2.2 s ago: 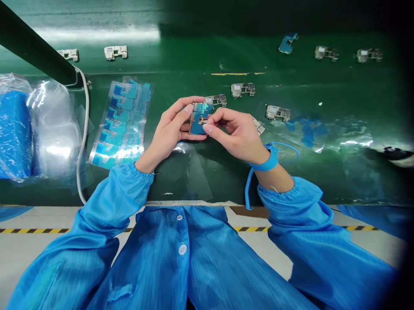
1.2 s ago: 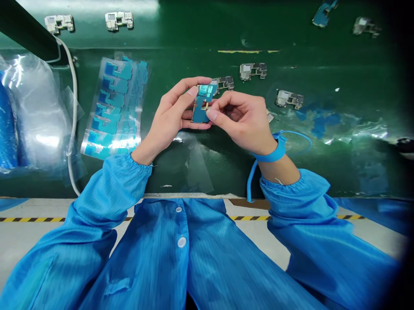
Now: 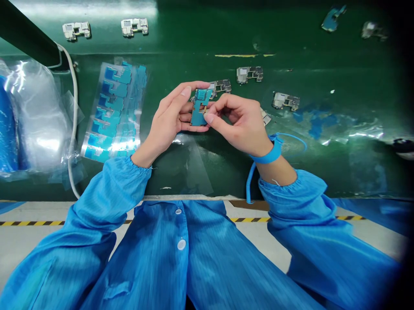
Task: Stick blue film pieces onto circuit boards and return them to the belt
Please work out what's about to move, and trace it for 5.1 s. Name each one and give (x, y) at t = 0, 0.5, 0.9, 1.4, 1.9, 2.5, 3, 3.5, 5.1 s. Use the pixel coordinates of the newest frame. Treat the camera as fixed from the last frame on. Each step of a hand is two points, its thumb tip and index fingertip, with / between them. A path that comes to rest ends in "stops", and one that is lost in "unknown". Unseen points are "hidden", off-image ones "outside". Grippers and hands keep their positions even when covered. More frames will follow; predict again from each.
circuit board with metal shields: (201, 108) (201, 108) (201, 109) (203, 107) (202, 107) (203, 107) (204, 100) (201, 95) (200, 99)
blue film piece: (201, 108) (201, 108) (201, 109) (203, 107) (202, 107) (202, 107) (203, 100) (200, 94) (201, 97)
left hand: (196, 84)/(209, 88) (196, 86)/(209, 87) (198, 92)/(209, 87) (212, 113)/(209, 84) (206, 115)/(207, 86) (191, 121)/(208, 86) (208, 114)/(206, 77) (208, 112)/(199, 67) (201, 90)/(208, 69)
right hand: (202, 117)/(211, 122) (199, 120)/(212, 123) (201, 119)/(212, 122) (204, 120)/(214, 122) (204, 119)/(213, 122) (205, 119)/(215, 121) (210, 110)/(214, 117) (218, 101)/(213, 110) unknown

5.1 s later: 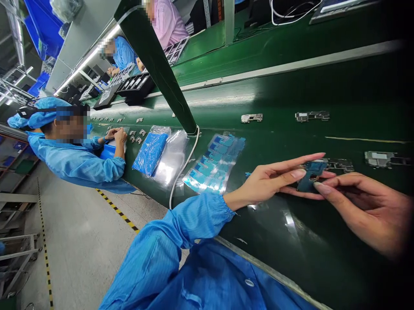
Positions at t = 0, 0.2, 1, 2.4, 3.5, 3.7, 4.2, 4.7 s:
circuit board with metal shields: (310, 176) (314, 177) (305, 176) (296, 176) (312, 178) (316, 179) (311, 183) (314, 183)
blue film piece: (312, 175) (315, 176) (324, 177) (339, 176) (336, 202) (334, 182) (317, 183) (317, 184)
left hand: (315, 172)/(324, 153) (316, 177)/(321, 155) (310, 170)/(308, 153) (319, 172)/(294, 151) (304, 165)/(311, 158) (308, 167)/(320, 162) (309, 166)/(323, 164) (310, 169)/(325, 166)

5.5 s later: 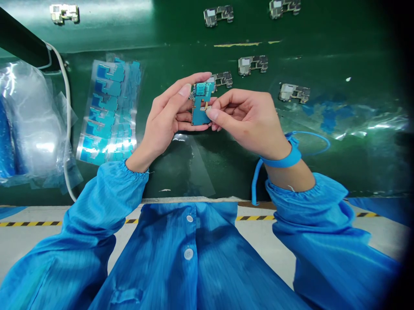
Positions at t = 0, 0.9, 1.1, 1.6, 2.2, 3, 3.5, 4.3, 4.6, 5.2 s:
circuit board with metal shields: (201, 103) (202, 103) (202, 103) (205, 103) (213, 87) (220, 78) (198, 43) outside hidden hidden
blue film piece: (202, 103) (202, 103) (203, 104) (205, 103) (211, 87) (218, 77) (197, 43) outside hidden hidden
circuit board with metal shields: (65, 13) (65, 13) (65, 13) (65, 13) (65, 13) (65, 13) (65, 13) outside (111, 46) (112, 67)
left hand: (195, 84)/(210, 78) (195, 84)/(212, 78) (195, 84)/(211, 78) (205, 93)/(207, 78) (209, 99)/(200, 68) (212, 120)/(197, 68) (183, 71)/(176, 60) (146, 74)/(146, 60) (130, 48)/(135, 22) (130, 67)/(138, 64)
right hand: (202, 112)/(214, 119) (201, 112)/(215, 118) (201, 112)/(216, 118) (201, 114)/(214, 118) (218, 94)/(218, 108) (206, 110)/(211, 118) (198, 63)/(208, 83) outside (112, 26)/(133, 41) (178, 131)/(170, 118)

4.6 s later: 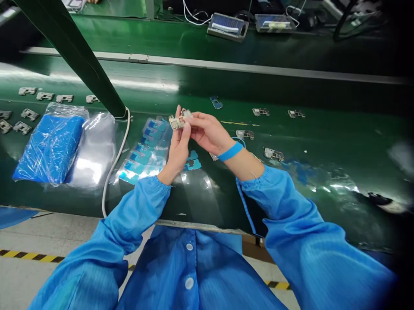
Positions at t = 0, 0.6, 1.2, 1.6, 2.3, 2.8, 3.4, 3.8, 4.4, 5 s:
circuit board with metal shields: (179, 121) (173, 128) (189, 144) (186, 134) (206, 141) (206, 144) (216, 148) (219, 146) (221, 148) (219, 154)
blue film piece: (193, 165) (193, 165) (196, 159) (205, 166) (221, 149) (224, 144) (230, 144) (234, 143) (236, 143) (219, 153)
blue film piece: (192, 155) (192, 155) (193, 149) (193, 145) hidden hidden hidden hidden hidden hidden
clear plastic backing sheet: (196, 177) (196, 177) (201, 181) (204, 177) (214, 188) stops
left hand: (187, 122)/(189, 111) (179, 127)/(184, 126) (203, 147)/(190, 154) (192, 139)/(190, 135) (218, 146)/(211, 139) (206, 132)/(206, 134) (216, 142)/(212, 137) (220, 151)/(213, 129) (221, 148)/(216, 132) (213, 136)/(221, 139)
right hand: (184, 115)/(187, 118) (196, 166)/(192, 157) (202, 159)/(203, 163) (207, 164)/(212, 167) (217, 153)/(220, 156) (219, 151)/(223, 154) (224, 151)/(225, 153) (230, 148)/(230, 151) (232, 147)/(232, 150) (215, 160)/(221, 161)

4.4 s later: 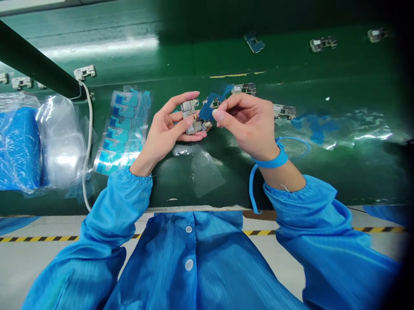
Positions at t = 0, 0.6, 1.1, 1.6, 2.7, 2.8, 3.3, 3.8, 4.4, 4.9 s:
circuit board with metal shields: (192, 117) (197, 122) (197, 123) (198, 122) (197, 123) (197, 123) (197, 124) (197, 125) (196, 123) (192, 115)
blue film piece: (212, 104) (197, 123) (196, 124) (196, 124) (197, 124) (196, 124) (197, 124) (197, 125) (196, 123) (192, 115)
left hand: (201, 117)/(196, 95) (189, 101)/(204, 104) (189, 103)/(206, 107) (188, 102)/(207, 107) (193, 103)/(207, 108) (192, 103)/(207, 108) (190, 104)/(207, 108) (196, 111)/(207, 108) (210, 136)/(206, 103) (208, 131)/(195, 89)
right hand: (212, 113)/(218, 117) (196, 135)/(207, 134) (196, 136)/(205, 135) (195, 136)/(207, 133) (197, 135)/(206, 134) (197, 135)/(206, 134) (196, 135)/(206, 137) (196, 136)/(206, 136) (196, 135)/(207, 136) (202, 125)/(204, 131)

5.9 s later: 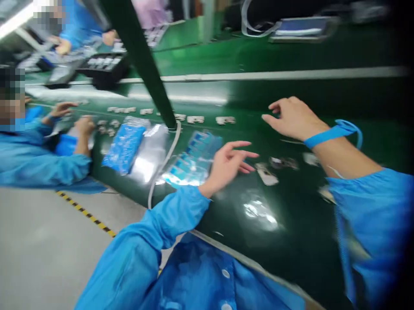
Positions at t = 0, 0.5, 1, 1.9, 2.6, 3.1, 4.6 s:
circuit board with metal shields: (226, 121) (229, 132) (231, 143) (219, 141) (144, 144) (250, 170) (260, 169)
blue film piece: hidden hidden hidden (250, 161) (343, 152) (276, 169) (277, 172)
clear plastic backing sheet: (259, 211) hidden hidden (243, 183) (159, 162) hidden hidden

